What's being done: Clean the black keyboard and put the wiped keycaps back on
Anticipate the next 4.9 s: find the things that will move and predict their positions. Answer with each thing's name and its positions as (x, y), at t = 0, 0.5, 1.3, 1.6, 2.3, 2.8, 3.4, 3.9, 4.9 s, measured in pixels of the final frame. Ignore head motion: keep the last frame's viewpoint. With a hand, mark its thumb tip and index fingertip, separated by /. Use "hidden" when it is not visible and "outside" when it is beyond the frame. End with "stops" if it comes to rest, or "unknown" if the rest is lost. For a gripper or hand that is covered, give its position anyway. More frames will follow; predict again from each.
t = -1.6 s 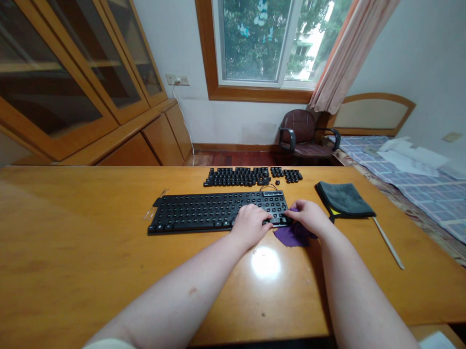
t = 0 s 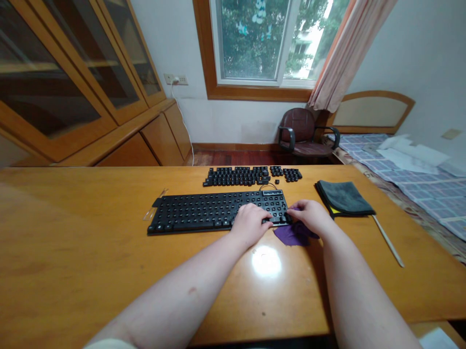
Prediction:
purple cloth: (294, 234) (292, 233) (293, 234) (292, 234) (295, 212) (295, 210) (295, 221) (275, 218) (271, 215)
black keycap: (300, 176) (300, 176) (300, 176) (300, 176) (301, 178) (300, 178) (300, 191) (268, 209) hidden
left hand: (273, 225)/(271, 219) (273, 226)/(272, 220) (273, 226)/(271, 220) (272, 224)/(271, 219) (272, 221)/(270, 219) (271, 221)/(270, 219) (270, 219)/(270, 218) (264, 213)/(269, 206) (268, 216)/(269, 218)
right hand: (288, 211)/(290, 213) (285, 213)/(289, 213) (283, 216)/(289, 216) (290, 202)/(296, 211) (298, 183)/(301, 177) (297, 183)/(298, 178) (298, 192)/(299, 190) (271, 213)/(267, 208) (277, 211)/(267, 211)

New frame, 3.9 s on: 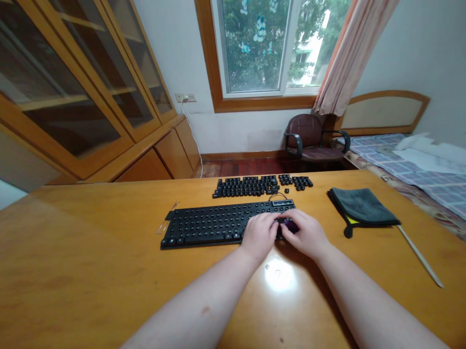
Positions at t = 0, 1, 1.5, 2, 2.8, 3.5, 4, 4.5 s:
purple cloth: (288, 230) (283, 227) (283, 224) (278, 222) (281, 224) (287, 228) stops
left hand: (276, 224)/(281, 217) (280, 228)/(282, 230) (280, 229)/(279, 234) (276, 226)/(279, 230) (275, 227)/(277, 233) (278, 223)/(283, 221) (275, 224)/(279, 227) (278, 224)/(282, 222)

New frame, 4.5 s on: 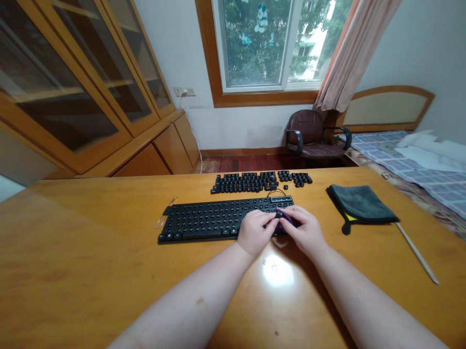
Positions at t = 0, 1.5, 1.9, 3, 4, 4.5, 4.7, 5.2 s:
purple cloth: (286, 221) (279, 217) (280, 219) (287, 219) (286, 225) (300, 219) (300, 225) (306, 227)
black keycap: (278, 214) (276, 216) (275, 216) (275, 212) (278, 217) (280, 218) (282, 219) (292, 213)
right hand: (282, 220)/(275, 211) (277, 221)/(270, 208) (277, 220)/(273, 213) (289, 210)/(287, 209) (282, 219)/(282, 216) (297, 206)/(291, 204) (288, 222)/(280, 214) (295, 214)/(291, 209)

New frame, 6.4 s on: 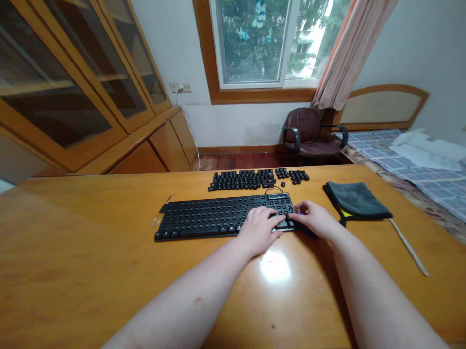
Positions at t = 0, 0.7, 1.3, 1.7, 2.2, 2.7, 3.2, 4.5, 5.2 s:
purple cloth: (307, 228) (309, 230) (309, 231) (310, 231) (316, 197) hidden hidden (307, 213) (289, 207)
black keycap: (299, 181) (299, 181) (299, 181) (299, 181) (299, 181) (299, 182) (301, 185) (272, 209) (269, 211)
left hand: (281, 233)/(285, 218) (279, 233)/(289, 219) (279, 233)/(288, 219) (279, 232)/(288, 221) (280, 230)/(284, 215) (280, 230)/(284, 216) (280, 230)/(283, 216) (268, 211)/(272, 208) (265, 210)/(269, 213)
right hand: (290, 215)/(294, 211) (290, 215)/(293, 218) (291, 216)/(295, 217) (291, 218)/(295, 218) (308, 196)/(310, 197) (298, 185)/(303, 176) (299, 186)/(302, 182) (274, 215)/(274, 211) (282, 204)/(281, 198)

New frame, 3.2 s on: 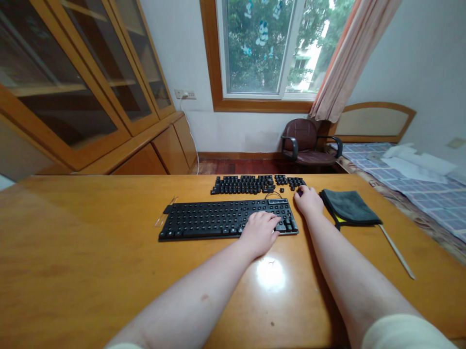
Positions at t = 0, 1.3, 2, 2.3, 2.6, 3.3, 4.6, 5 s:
purple cloth: hidden (304, 217) (288, 211) (297, 218) (290, 217) (290, 218) (281, 220) (280, 218)
black keycap: (299, 191) (273, 212) (270, 214) (270, 213) (269, 215) (271, 214) stops
left hand: (279, 233)/(282, 220) (268, 214)/(272, 212) (266, 213)/(269, 216) (266, 213)/(270, 219) (267, 215)/(271, 221) (267, 214)/(270, 222) (268, 215)/(271, 215) (267, 216)/(272, 216)
right hand: (297, 192)/(299, 188) (274, 218)/(274, 214) (281, 208)/(280, 202) (276, 213)/(273, 211) (273, 218)/(268, 212) (272, 218)/(270, 210) (274, 215)/(275, 215) (273, 216)/(273, 213)

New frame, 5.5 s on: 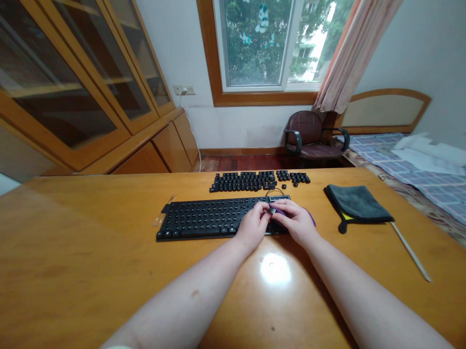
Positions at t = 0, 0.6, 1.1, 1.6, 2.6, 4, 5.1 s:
left hand: (268, 214)/(271, 211) (269, 215)/(272, 214) (270, 217)/(268, 218) (268, 217)/(270, 216) (267, 214)/(270, 210) (272, 217)/(275, 216) (272, 219)/(274, 221)
right hand: (273, 215)/(271, 207) (273, 215)/(272, 209) (275, 212)/(274, 213) (272, 216)/(271, 210) (274, 216)/(277, 216) (281, 211)/(277, 211) (278, 211)/(278, 211)

